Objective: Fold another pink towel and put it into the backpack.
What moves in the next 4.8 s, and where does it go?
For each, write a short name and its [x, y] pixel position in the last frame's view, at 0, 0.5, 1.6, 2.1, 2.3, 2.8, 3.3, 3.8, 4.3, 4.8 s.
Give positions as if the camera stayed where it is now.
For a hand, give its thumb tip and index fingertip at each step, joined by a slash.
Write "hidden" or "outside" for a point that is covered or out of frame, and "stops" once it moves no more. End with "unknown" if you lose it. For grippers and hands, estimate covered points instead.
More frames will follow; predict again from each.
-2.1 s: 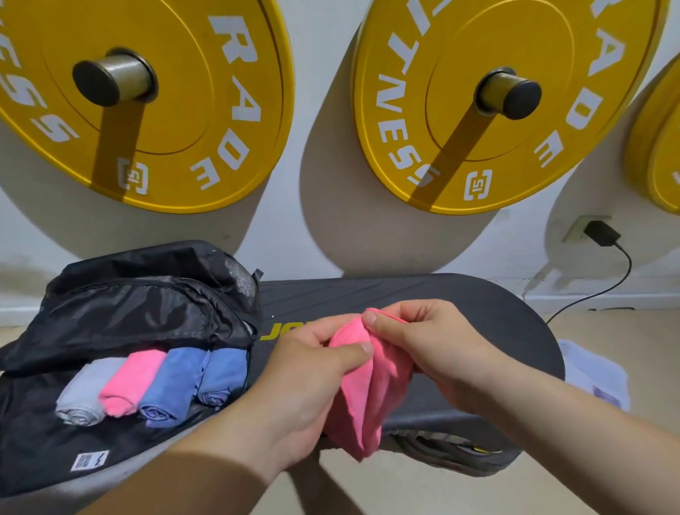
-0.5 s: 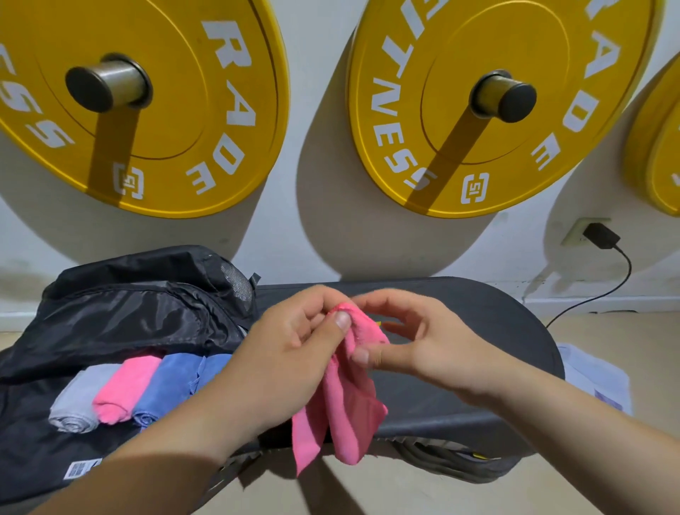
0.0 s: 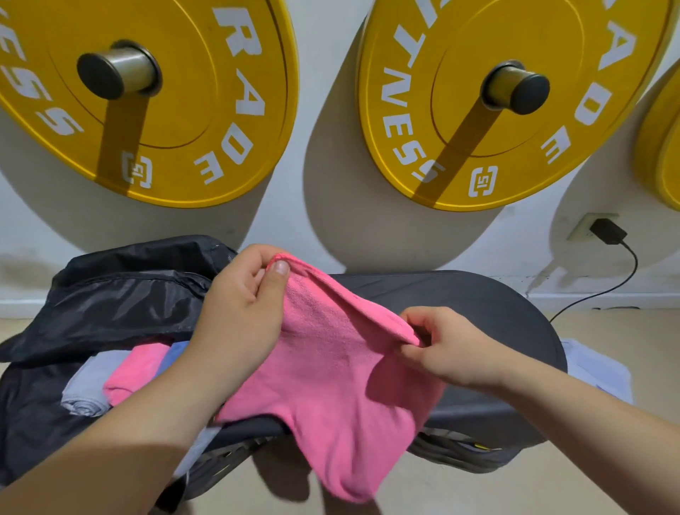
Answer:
pink towel: [340, 377] [341, 374] [323, 385] [336, 373] [350, 357] [351, 341] [373, 251] [372, 354] [364, 369] [363, 370]
left hand: [282, 263]/[299, 270] [320, 283]/[337, 291] [263, 266]/[279, 270] [271, 280]/[285, 282] [266, 271]/[280, 275] [274, 271]/[286, 279] [271, 226]/[284, 224] [290, 378]/[295, 386] [284, 337]/[286, 349] [302, 354]/[298, 338]
right hand: [406, 351]/[409, 351] [377, 337]/[361, 336] [383, 371]/[388, 367] [437, 341]/[449, 347] [449, 302]/[468, 312] [492, 269]/[489, 262] [487, 226]/[487, 224] [470, 399]/[460, 400] [439, 336]/[440, 342] [414, 334]/[418, 330]

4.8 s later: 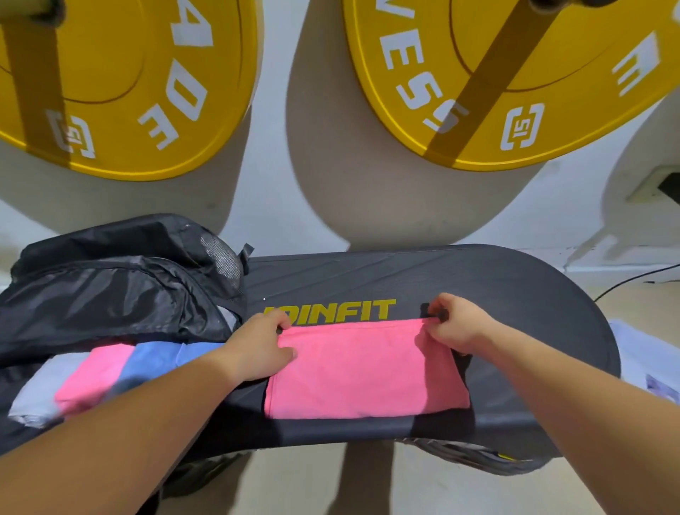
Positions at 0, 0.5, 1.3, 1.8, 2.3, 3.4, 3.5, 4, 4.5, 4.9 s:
pink towel: [364, 370] [366, 371] [404, 335] [395, 324] [395, 321] [391, 324] [392, 324] [387, 332] stops
left hand: [291, 352]/[287, 332] [293, 351]/[290, 336] [404, 297]/[405, 283] [363, 404]/[372, 394] [363, 380]/[361, 378] [354, 395]/[361, 389] [362, 394]/[360, 389] [342, 385]/[351, 384] [359, 396]/[357, 386] [349, 378]/[354, 376]
right hand: [427, 326]/[431, 321] [420, 334]/[420, 318] [448, 375]/[465, 397] [412, 377]/[423, 372] [400, 389]/[392, 373] [404, 376]/[412, 376] [409, 392]/[419, 386] [420, 373]/[435, 382] [413, 387]/[414, 372] [415, 366]/[413, 364]

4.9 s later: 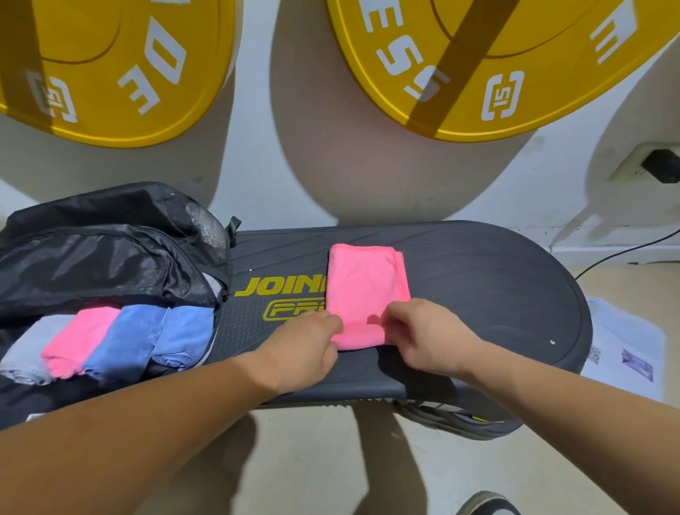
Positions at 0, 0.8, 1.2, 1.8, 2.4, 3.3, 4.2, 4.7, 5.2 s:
pink towel: [365, 296] [362, 298] [360, 312] [358, 316] [358, 316] [361, 327] [369, 341] [263, 319] outside
left hand: [329, 342]/[334, 340] [331, 340]/[336, 333] [328, 331]/[320, 331] [327, 341]/[339, 335] [336, 350]/[342, 334] [322, 328]/[330, 328] [355, 367]/[338, 340] [244, 331]/[239, 306] outside
right hand: [392, 330]/[390, 328] [391, 340]/[399, 321] [396, 321]/[402, 322] [384, 333]/[385, 315] [379, 327]/[385, 317] [379, 309]/[380, 313] [384, 347]/[377, 321] [274, 339]/[272, 309] [53, 317]/[69, 279]

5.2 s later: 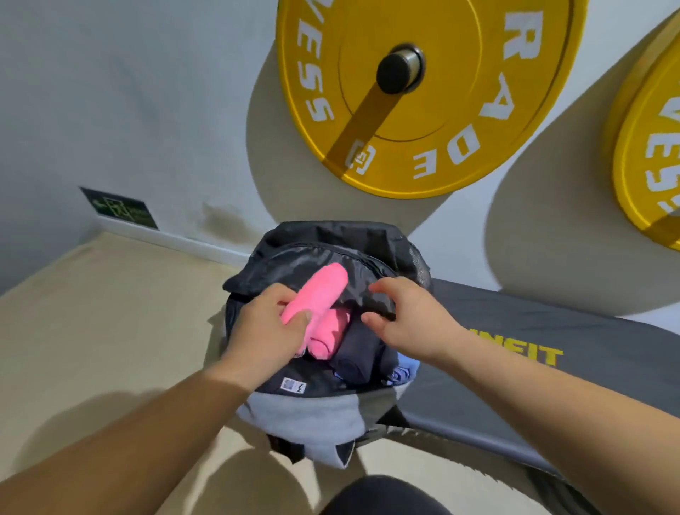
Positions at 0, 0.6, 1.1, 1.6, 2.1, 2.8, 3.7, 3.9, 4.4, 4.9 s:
pink towel: [316, 301] [253, 321] [276, 306] [274, 309] [274, 309] [274, 309] [274, 309] [274, 308] [284, 289] [290, 282]
black and gray backpack: [327, 334] [328, 331] [328, 329] [324, 323] [327, 317] [325, 323] [331, 328] [332, 326] [333, 327] [334, 321]
rolled gray towel: [298, 324] [298, 324] [298, 324] [298, 324] [298, 324] [298, 324] [312, 295] [313, 292] [315, 300] [316, 291]
rolled pink towel: [329, 334] [329, 334] [329, 334] [329, 334] [329, 334] [339, 302] [336, 306] [337, 301] [339, 286] [339, 286]
rolled blue towel: [358, 350] [358, 350] [358, 350] [368, 316] [366, 304] [362, 324] [362, 312] stops
left hand: [304, 313]/[301, 307] [243, 325]/[241, 328] [266, 304]/[265, 298] [406, 374]/[399, 359] [406, 341]/[403, 313] [368, 377]/[360, 353] [339, 322]/[332, 296] [336, 317]/[334, 296] [317, 317]/[309, 293] [314, 298]/[304, 286]
right hand: [365, 315]/[368, 289] [318, 284]/[324, 277] [360, 308]/[366, 289] [405, 284]/[427, 291] [405, 275]/[423, 284] [386, 283]/[394, 270] [355, 285]/[364, 269] [351, 266]/[354, 264] [353, 263]/[354, 256] [336, 259]/[341, 263]

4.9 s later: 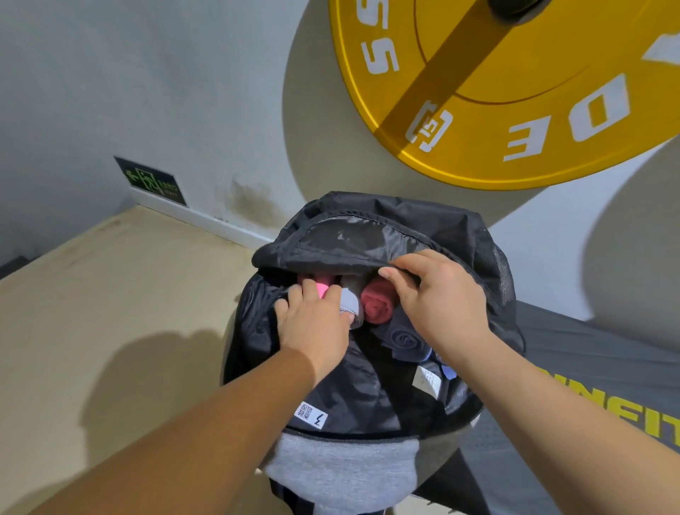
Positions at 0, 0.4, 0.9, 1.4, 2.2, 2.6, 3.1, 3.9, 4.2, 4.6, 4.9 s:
black and gray backpack: [372, 345] [370, 341] [369, 337] [366, 339] [369, 332] [378, 347] [388, 372] [394, 380] [393, 370] [395, 360] [393, 362]
rolled blue towel: [406, 334] [406, 334] [406, 334] [421, 330] [414, 302] [429, 314] hidden hidden hidden hidden hidden
rolled blue towel: [448, 368] [448, 368] [448, 368] [448, 368] [471, 329] [475, 328] hidden hidden hidden hidden hidden
left hand: [348, 311]/[336, 292] [326, 310]/[314, 288] [365, 325]/[354, 315] [426, 353]/[407, 345] [454, 328]/[444, 339] [400, 345]/[411, 355] [303, 257]/[278, 308] [308, 425]/[277, 442] [225, 343]/[241, 320] [236, 335]/[251, 330] [229, 369]/[223, 384]
right hand: [384, 266]/[389, 271] [390, 261]/[395, 267] [415, 267]/[420, 269] [451, 280]/[453, 279] [464, 279]/[462, 284] [457, 276]/[478, 274] [444, 427]/[436, 410] [365, 408]/[372, 372] [300, 422]/[304, 356] [241, 368]/[240, 318] [259, 353]/[255, 336]

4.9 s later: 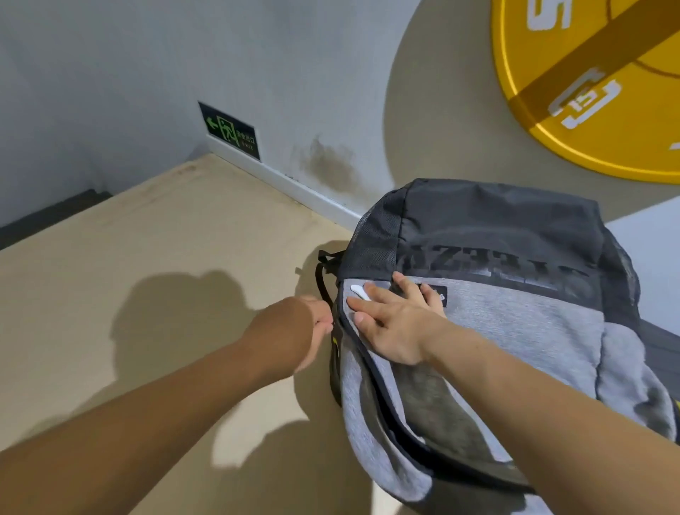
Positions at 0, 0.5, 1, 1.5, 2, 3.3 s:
black and gray backpack: [499, 345] [499, 356] [514, 366] [485, 346] [501, 353] [461, 322]
left hand: [326, 321]/[320, 333] [402, 469]/[379, 485] [400, 459]/[429, 446] [330, 374]/[324, 378] [558, 462]/[537, 440] [507, 433]/[485, 351]
right hand: [358, 310]/[349, 295] [394, 356]/[376, 346] [425, 459]/[430, 466] [563, 506]/[548, 497] [615, 502]/[610, 512] [557, 367]/[584, 311]

